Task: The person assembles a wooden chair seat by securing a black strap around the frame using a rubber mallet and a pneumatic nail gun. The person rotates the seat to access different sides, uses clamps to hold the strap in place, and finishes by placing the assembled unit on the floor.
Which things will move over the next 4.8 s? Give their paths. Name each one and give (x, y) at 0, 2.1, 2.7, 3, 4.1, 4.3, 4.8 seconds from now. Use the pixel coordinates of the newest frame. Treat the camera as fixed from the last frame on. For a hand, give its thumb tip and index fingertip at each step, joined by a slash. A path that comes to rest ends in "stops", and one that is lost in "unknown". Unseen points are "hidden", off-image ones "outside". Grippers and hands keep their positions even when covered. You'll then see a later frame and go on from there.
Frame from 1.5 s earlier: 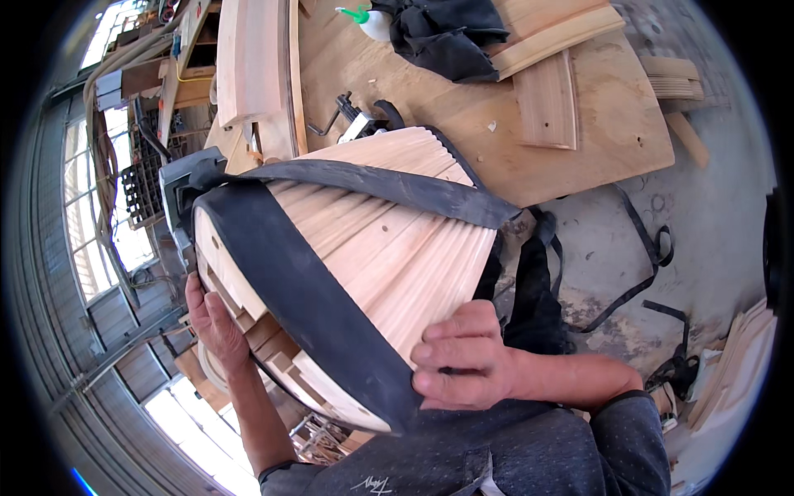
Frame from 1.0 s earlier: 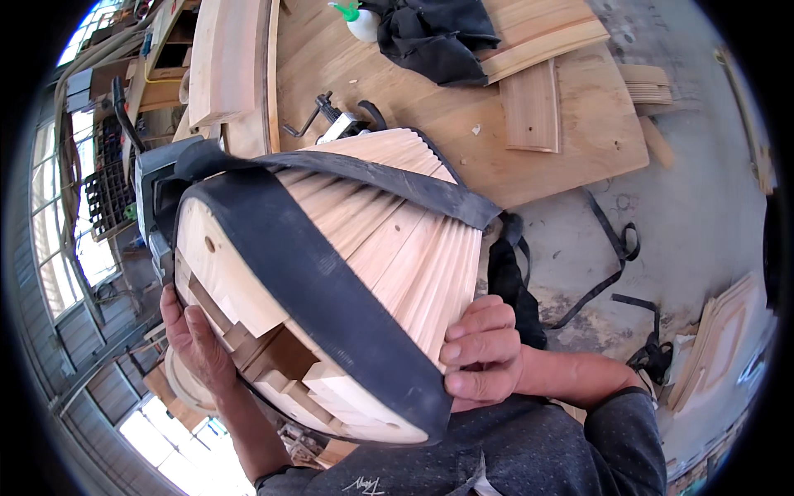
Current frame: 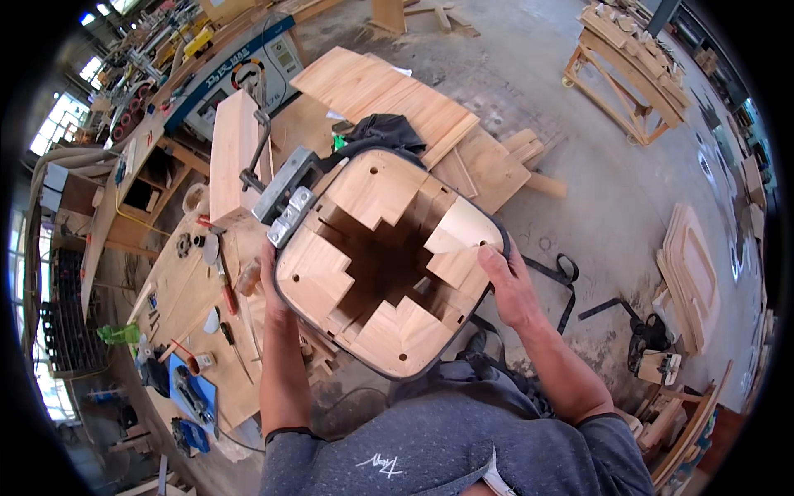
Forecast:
hollow wooden assembly with black strap clamp: (387, 260) (623, 419) (664, 403) (686, 389) (686, 380) (685, 379) (688, 369)
left hand: (264, 240)/(289, 221) (659, 388)/(649, 377) (695, 367)/(687, 370) (714, 357)/(707, 359) (704, 354)/(698, 357) (702, 353)/(695, 357) (708, 355)/(698, 353)
right hand: (484, 248)/(481, 225) (643, 480)/(641, 466) (677, 442)/(674, 434) (697, 422)/(695, 413) (694, 398)/(694, 392) (694, 397)/(693, 392) (697, 391)/(691, 395)

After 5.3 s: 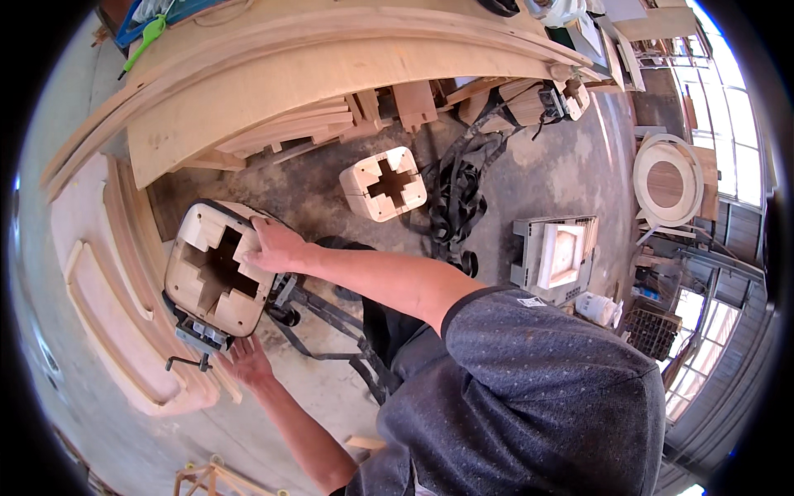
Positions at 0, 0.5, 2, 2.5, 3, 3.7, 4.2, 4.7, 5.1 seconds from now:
hollow wooden assembly with black strap clamp: (223, 268) (224, 265) (240, 266) (240, 266) hidden hidden hidden hidden hidden
left hand: (213, 351)/(230, 342) (227, 376)/(231, 366) outside outside outside (473, 430)/(476, 422) (489, 452)/(491, 446) (494, 458)/(495, 454) (488, 465)/(488, 461)
right hand: (249, 256)/(257, 221) (268, 258)/(277, 233) unknown

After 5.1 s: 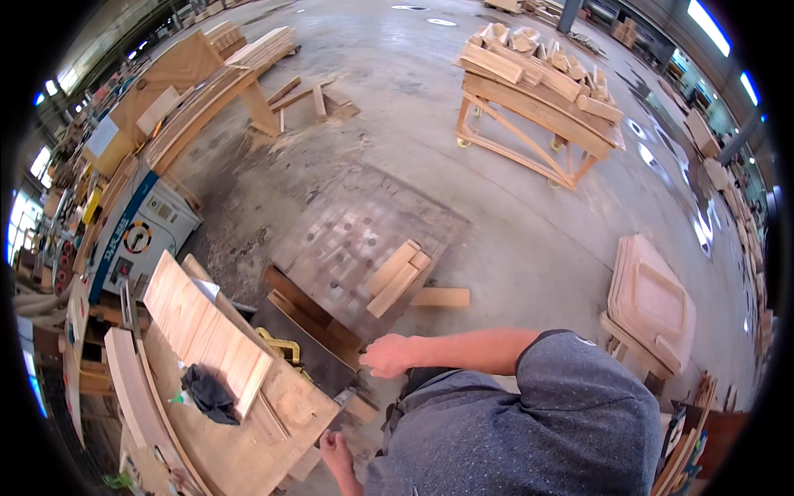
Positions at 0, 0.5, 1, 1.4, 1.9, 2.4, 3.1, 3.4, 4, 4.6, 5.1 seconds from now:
left hand: (339, 434)/(329, 430) (323, 428)/(312, 423) (363, 470)/(358, 472) (421, 476)/(423, 478) (375, 494)/outside outside outside outside outside outside outside
right hand: (378, 374)/(379, 365) (417, 389)/(416, 379) (387, 400)/(377, 392) (370, 397)/(361, 390) (371, 406)/(363, 400) (322, 453)/(312, 441) (327, 459)/(319, 438) (327, 464)/(319, 439) (329, 468)/(324, 444) (279, 456)/(278, 433) (225, 401)/(209, 375)

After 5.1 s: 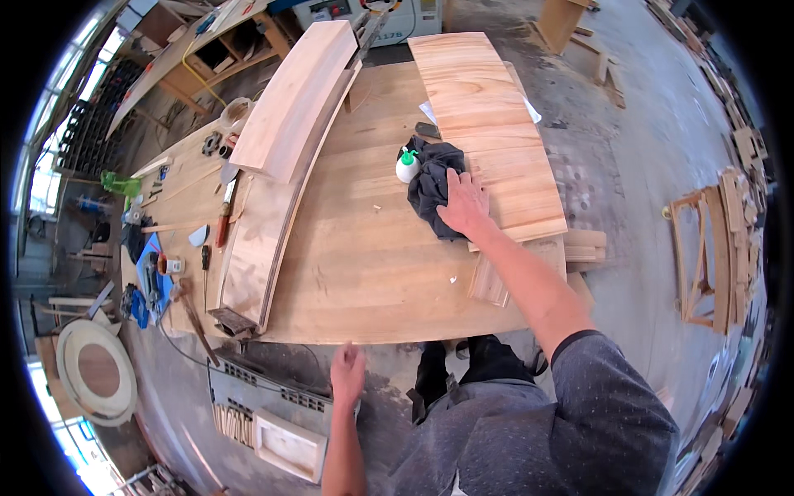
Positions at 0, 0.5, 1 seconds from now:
white glue bottle with green cap: (407, 166) (402, 168) (350, 223)
dark gray cloth: (435, 186) (440, 184) (388, 234)
left hand: (361, 353)/(354, 345) (409, 176)/(389, 167) (388, 228)/(358, 212)
right hand: (443, 209)/(454, 171) (445, 209)/(450, 178) (396, 249)/(392, 215)

